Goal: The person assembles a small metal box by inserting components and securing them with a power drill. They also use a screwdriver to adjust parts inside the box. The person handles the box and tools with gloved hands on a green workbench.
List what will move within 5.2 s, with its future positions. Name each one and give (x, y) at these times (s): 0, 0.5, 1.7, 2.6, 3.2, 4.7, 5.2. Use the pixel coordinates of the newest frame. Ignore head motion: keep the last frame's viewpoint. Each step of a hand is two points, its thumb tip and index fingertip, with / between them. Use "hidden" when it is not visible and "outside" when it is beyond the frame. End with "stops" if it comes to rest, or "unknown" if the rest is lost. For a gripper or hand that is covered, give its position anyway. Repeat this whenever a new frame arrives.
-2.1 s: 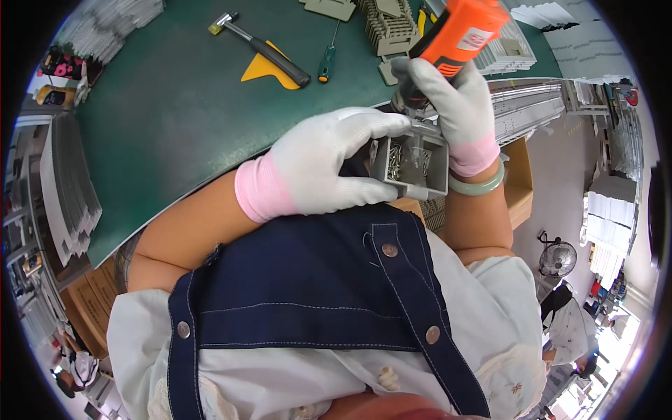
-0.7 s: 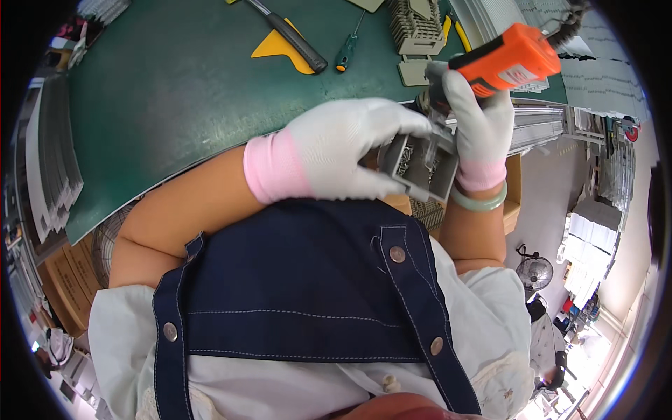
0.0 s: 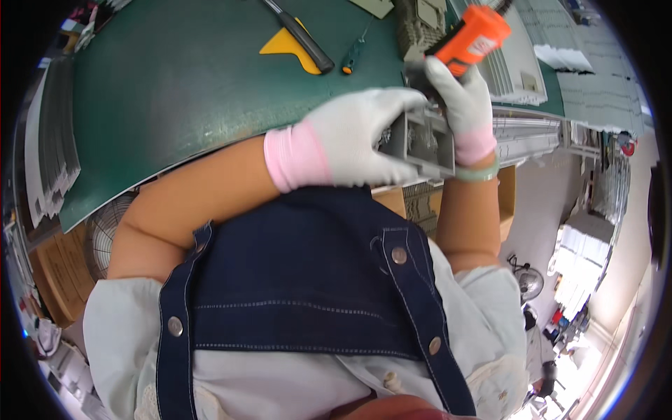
orange electric screwdriver: (460, 48) (489, 51) (492, 57) (453, 50) (483, 51) outside hidden
small gray box of screws: (423, 143) (430, 135) (423, 151) (411, 141) (423, 146) (411, 129) (272, 11)
left hand: (405, 169)/(425, 101) (420, 161)/(438, 96) (402, 163)/(431, 98) (393, 165)/(419, 107) (395, 164)/(422, 94) (386, 174)/(421, 67) (274, 66)/outside
right hand: (424, 60)/(426, 62) (455, 51)/(445, 40) (441, 54)/(441, 49) (410, 68)/(424, 66) (430, 55)/(438, 51) (434, 20)/(425, 22) (292, 144)/(288, 132)

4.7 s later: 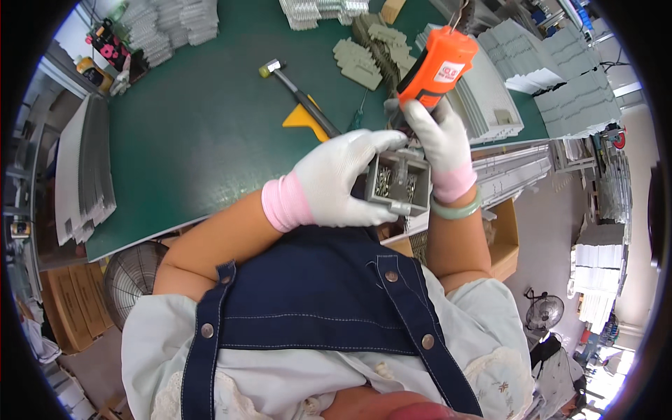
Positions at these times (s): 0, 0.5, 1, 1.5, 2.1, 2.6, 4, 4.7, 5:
orange electric screwdriver: (433, 73) outside outside outside outside outside outside outside outside
small gray box of screws: (399, 183) (306, 109) (295, 68) (298, 65) (327, 93) (302, 91) (316, 98) (310, 98) (310, 97)
green-handled screwdriver: (357, 117) (357, 117) (357, 117) (357, 117) (357, 117) (357, 117) outside (401, 177) (406, 185)
left hand: (385, 218)/(400, 138) (307, 146)/(294, 53) (300, 96)/(279, 29) (310, 94)/(290, 21) (327, 125)/(312, 39) (306, 125)/(286, 44) (321, 134)/(302, 51) (318, 129)/(304, 49) (313, 127)/(299, 47)
right hand: (406, 101)/(402, 102) (313, 207)/(308, 199) (485, 334)/(490, 312) (431, 300)/(432, 291) (389, 96)/(384, 80) (372, 135)/(350, 119) (424, 67)/outside (360, 211)/(381, 196) (362, 212)/(373, 192)

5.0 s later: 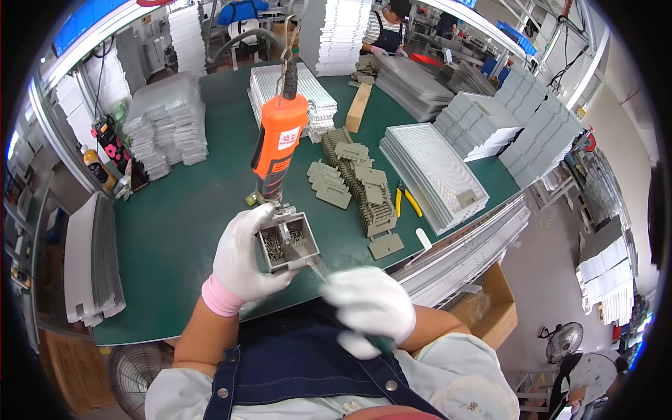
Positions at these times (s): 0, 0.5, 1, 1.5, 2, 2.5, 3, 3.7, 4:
orange electric screwdriver: (278, 145) (278, 142) (289, 148) (297, 155) (303, 159) (310, 176) (302, 180) (320, 185) (300, 174)
small gray box of screws: (287, 243) (287, 238) (292, 250) (297, 260) (305, 263) (314, 270) (309, 274) (322, 279) (320, 264)
green-handled screwdriver: (357, 315) (354, 291) (271, 303) (250, 295) (266, 291) (347, 297) (286, 316) (275, 286) (312, 333)
left hand: (293, 263)/(273, 205) (293, 261)/(273, 203) (297, 273)/(279, 216) (299, 282)/(283, 225) (298, 284)/(306, 235) (311, 288)/(316, 243) (309, 292)/(311, 244) (320, 302)/(325, 253) (323, 287)/(319, 237)
right hand: (335, 330)/(337, 319) (378, 331)/(360, 281) (363, 269)/(338, 267) (314, 243)/(312, 257) (316, 258)/(320, 265) (451, 281)/(428, 263) (346, 289)/(352, 283) (315, 259)/(313, 254) (354, 288)/(368, 291)

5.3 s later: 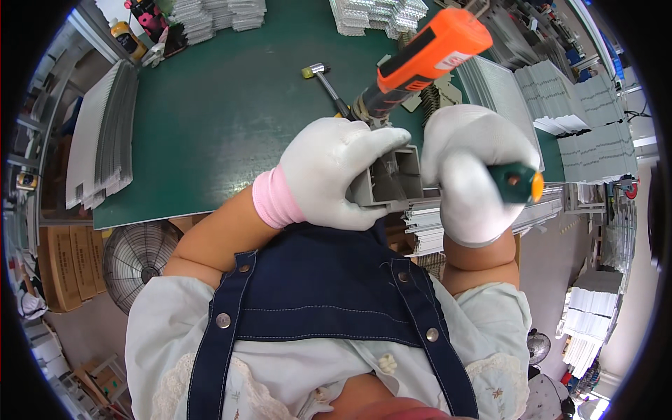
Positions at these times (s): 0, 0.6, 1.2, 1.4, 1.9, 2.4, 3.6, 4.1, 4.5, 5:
orange electric screwdriver: (423, 63) (415, 57) (415, 56) (411, 56) (412, 54) (409, 51) (410, 51) (421, 55) (349, 49) (335, 24)
small gray box of screws: (391, 176) (390, 166) (387, 173) (385, 172) (389, 170) (388, 169) (383, 171) (403, 174) (364, 139) (327, 157)
green-handled screwdriver: (499, 182) (461, 235) (495, 238) (494, 229) (482, 210) (527, 222) (492, 201) (471, 225) (523, 160) hidden
left hand: (387, 203)/(408, 144) (382, 187)/(403, 130) (375, 194)/(398, 135) (378, 196)/(399, 135) (383, 194)/(405, 131) (374, 193)/(397, 133) (373, 196)/(398, 131) (397, 193)/(417, 130) (348, 169)/(370, 92) (320, 187)/(334, 104)
right hand: (440, 164)/(437, 156) (415, 226)/(434, 217) (519, 234)/(505, 226) (482, 218)/(473, 215) (434, 177)/(438, 183) (579, 234)/(538, 219) (469, 179)/(465, 188) (526, 271)/(496, 225) (526, 153)/(530, 144) (416, 150)/(429, 133)

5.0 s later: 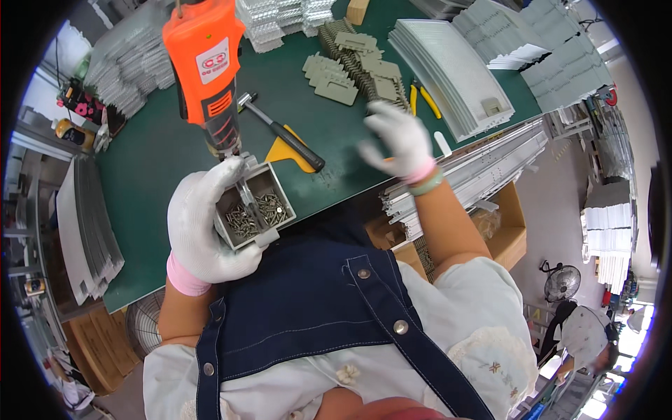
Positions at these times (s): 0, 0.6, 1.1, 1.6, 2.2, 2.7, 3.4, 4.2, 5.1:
orange electric screwdriver: (208, 73) (236, 97) (257, 105) (286, 107) (292, 98) (320, 68) (322, 60) (243, 62) (312, 73)
small gray box of screws: (253, 207) (278, 198) (294, 186) (315, 159) (323, 173) (324, 164) (328, 160) (286, 135) (317, 169)
left hand: (262, 233)/(236, 157) (291, 231)/(268, 148) (306, 211)/(296, 142) (326, 170)/(321, 119) (327, 188)/(323, 134) (324, 184)/(320, 129) (328, 181)/(318, 129) (295, 156)/(270, 101) (320, 173)/(313, 138)
right hand: (364, 145)/(371, 123) (432, 114)/(436, 102) (370, 149)/(359, 134) (352, 154)/(348, 140) (337, 153)/(336, 151) (334, 164)/(333, 155) (342, 193)/(336, 163) (353, 159)/(342, 138) (333, 150)/(326, 138)

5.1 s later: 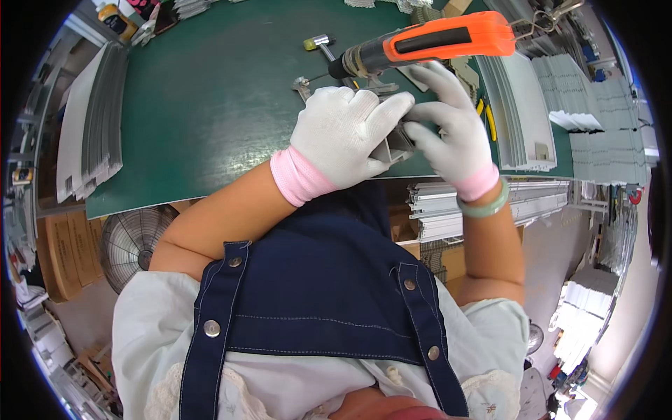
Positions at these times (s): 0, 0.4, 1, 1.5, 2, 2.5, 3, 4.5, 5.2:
orange electric screwdriver: (428, 44) (426, 39) (422, 33) (422, 30) (421, 32) (422, 31) outside (459, 166) (460, 155)
small gray box of screws: (393, 136) (399, 132) (398, 130) (397, 128) (396, 130) (396, 130) (404, 132) (412, 240) (418, 229)
left hand: (391, 141)/(405, 104) (388, 142)/(403, 94) (386, 139)/(400, 90) (390, 142)/(399, 89) (390, 145)/(399, 91) (392, 146)/(399, 90) (399, 166)/(418, 86) (393, 262)/(428, 219) (401, 248)/(431, 203)
right hand: (412, 125)/(409, 111) (411, 144)/(409, 128) (415, 156)/(414, 133) (412, 146)/(411, 122) (419, 143)/(412, 128) (418, 137)/(408, 120) (438, 57)/(447, 14) (427, 183)/(433, 169) (429, 171)/(435, 159)

